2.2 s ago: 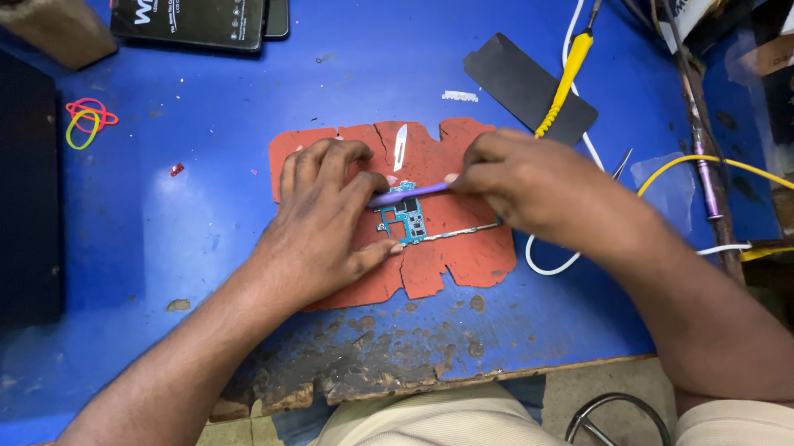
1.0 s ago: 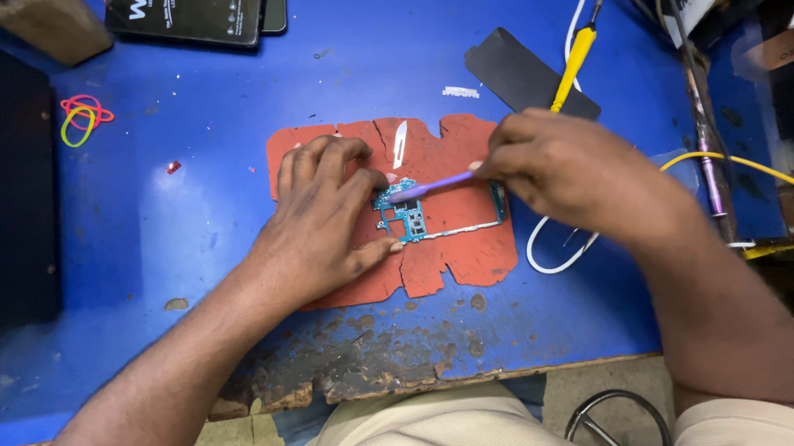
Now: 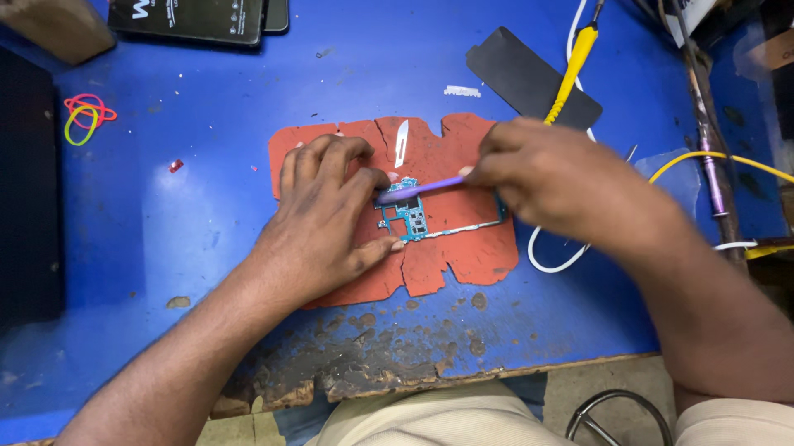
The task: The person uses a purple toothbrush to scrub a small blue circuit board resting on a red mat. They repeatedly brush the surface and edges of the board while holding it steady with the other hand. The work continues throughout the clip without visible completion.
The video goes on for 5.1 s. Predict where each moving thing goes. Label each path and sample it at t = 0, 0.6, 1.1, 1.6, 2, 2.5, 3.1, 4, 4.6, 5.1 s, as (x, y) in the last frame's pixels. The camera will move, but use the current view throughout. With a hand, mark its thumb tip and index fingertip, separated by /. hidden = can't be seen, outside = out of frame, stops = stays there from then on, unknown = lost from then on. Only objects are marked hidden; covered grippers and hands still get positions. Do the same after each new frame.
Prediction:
purple toothbrush: (440, 185) (428, 189) (455, 188) (434, 192) (447, 187) (465, 161) (457, 186) (427, 207) (442, 195) (435, 205)
small blue circuit board: (409, 213) (409, 212) (410, 213) (408, 212) (409, 213) (406, 212) (410, 229) (401, 225) (409, 226) (408, 224)
left hand: (393, 247)/(380, 182) (393, 245)/(379, 181) (393, 245)/(378, 182) (394, 246)/(379, 181) (394, 248)/(379, 181) (391, 249)/(376, 184) (392, 263)/(391, 191) (374, 250)/(390, 188) stops
right hand: (497, 187)/(472, 182) (496, 191)/(471, 184) (492, 191)/(476, 186) (503, 188)/(480, 183) (499, 186)/(478, 182) (520, 156)/(498, 145) (482, 170)/(480, 153) (465, 181)/(459, 171) (463, 183)/(471, 168) (468, 187)/(469, 174)

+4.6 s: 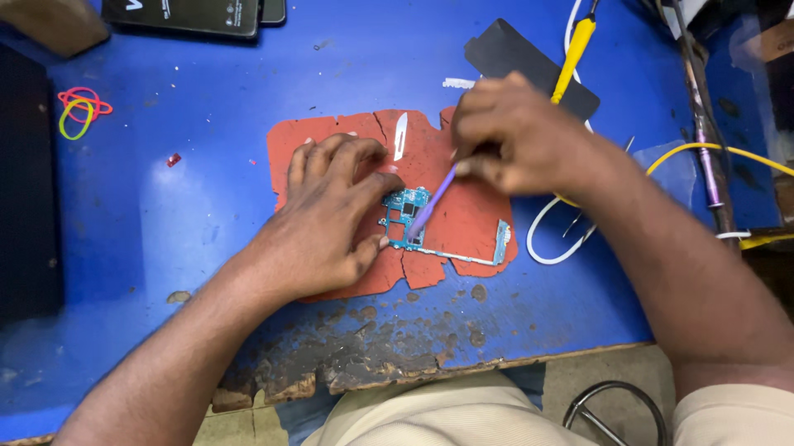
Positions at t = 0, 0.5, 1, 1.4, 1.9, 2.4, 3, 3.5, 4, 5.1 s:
purple toothbrush: (442, 188) (435, 198) (449, 173) (441, 179) (450, 164) (450, 183) (432, 191) (455, 177) (440, 187) (456, 193)
left hand: (373, 245)/(394, 182) (374, 243)/(393, 182) (375, 245)/(394, 183) (376, 244)/(395, 182) (377, 245)/(394, 182) (389, 252)/(389, 186) stops
right hand: (462, 176)/(470, 161) (468, 180)/(468, 167) (468, 168)/(473, 152) (476, 158)/(478, 148) (466, 161)/(468, 149) (496, 178)/(487, 165) (486, 190)/(476, 178) (494, 184)/(482, 170) (489, 188)/(480, 174) (503, 195)/(490, 179)

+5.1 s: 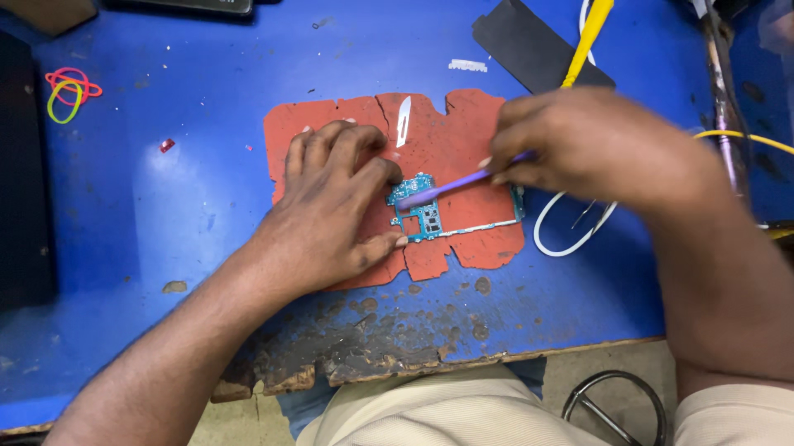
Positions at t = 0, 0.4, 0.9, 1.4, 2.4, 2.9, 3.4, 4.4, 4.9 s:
purple toothbrush: (462, 182) (449, 198) (460, 165) (454, 178) (461, 161) (439, 199) (450, 177) (441, 195) (460, 156)
right hand: (512, 184)/(499, 167) (505, 192)/(494, 175) (490, 149)/(487, 124) (479, 152)/(469, 141) (479, 142)/(473, 134) (472, 158)/(465, 151) (476, 153)/(470, 141) (481, 149)/(469, 143) (478, 140)/(471, 132)

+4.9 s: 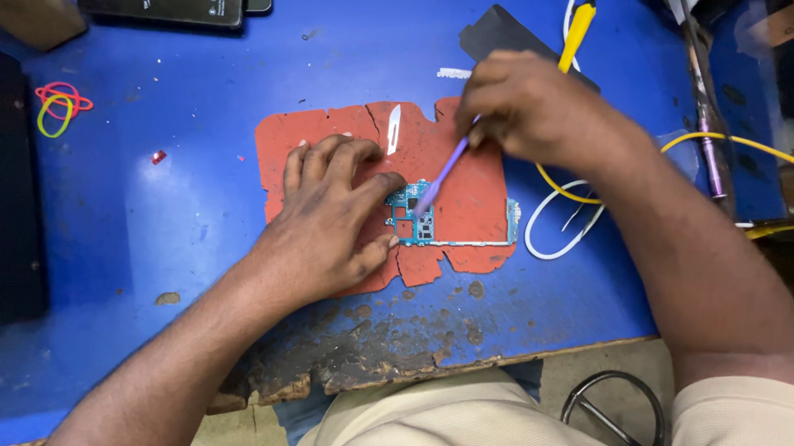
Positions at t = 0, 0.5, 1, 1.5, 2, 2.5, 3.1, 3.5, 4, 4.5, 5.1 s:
purple toothbrush: (450, 164) (444, 178) (440, 194) (455, 156) (437, 198) (454, 157) (449, 166) (458, 169) (435, 205) (454, 154) (468, 174)
right hand: (467, 147)/(461, 139) (471, 149)/(462, 140) (471, 155)/(462, 148) (469, 139)/(461, 128) (473, 155)/(462, 147) (471, 145)/(463, 135) (469, 150)/(461, 142) (473, 150)/(464, 143) (470, 159)/(460, 152) (479, 131)/(468, 124) (517, 164)/(506, 148)

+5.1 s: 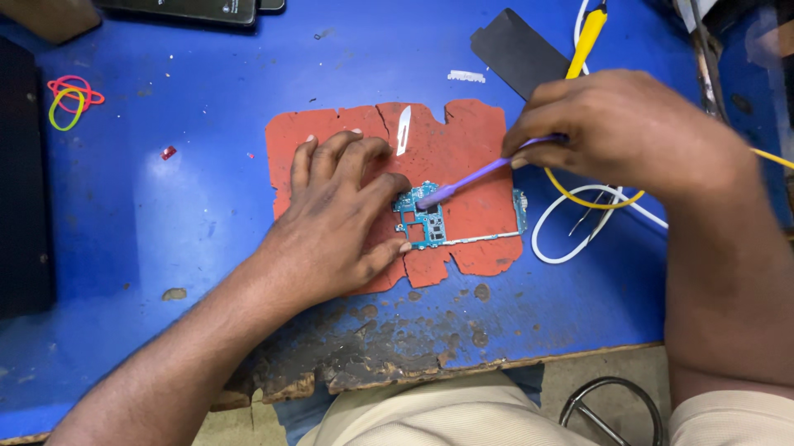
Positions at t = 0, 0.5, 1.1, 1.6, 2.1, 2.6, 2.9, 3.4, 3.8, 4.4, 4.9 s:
purple toothbrush: (475, 177) (450, 185) (461, 185) (467, 183) (465, 180) (474, 180) (459, 186) (473, 183) (448, 204) (470, 193) (460, 191)
right hand: (525, 169)/(513, 152) (505, 182)/(497, 166) (515, 187)/(504, 168) (511, 186)/(508, 171) (514, 182)/(506, 165) (514, 185)/(510, 167) (506, 189)/(504, 170) (516, 189)/(507, 168) (508, 198)/(501, 179) (516, 197)/(505, 175) (502, 197)/(499, 177)

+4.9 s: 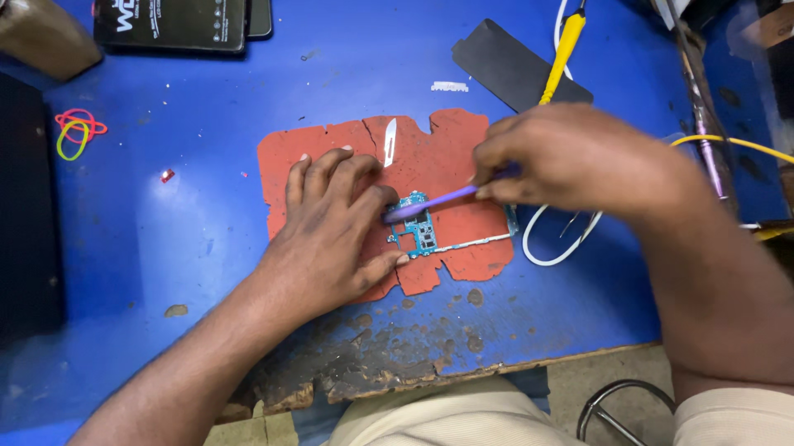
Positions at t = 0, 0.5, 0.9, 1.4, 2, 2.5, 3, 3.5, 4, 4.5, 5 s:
purple toothbrush: (447, 198) (453, 185) (441, 195) (457, 183) (465, 186) (442, 201) (474, 191) (445, 217) (467, 186) (437, 215) (440, 197)
right hand: (487, 203)/(484, 183) (501, 187)/(495, 167) (493, 194)/(489, 177) (493, 192)/(488, 173) (501, 194)/(491, 173) (494, 202)/(489, 182) (505, 199)/(498, 179) (500, 213)/(496, 192) (500, 177)/(488, 156) (459, 186)/(469, 161) (451, 183)/(463, 163)

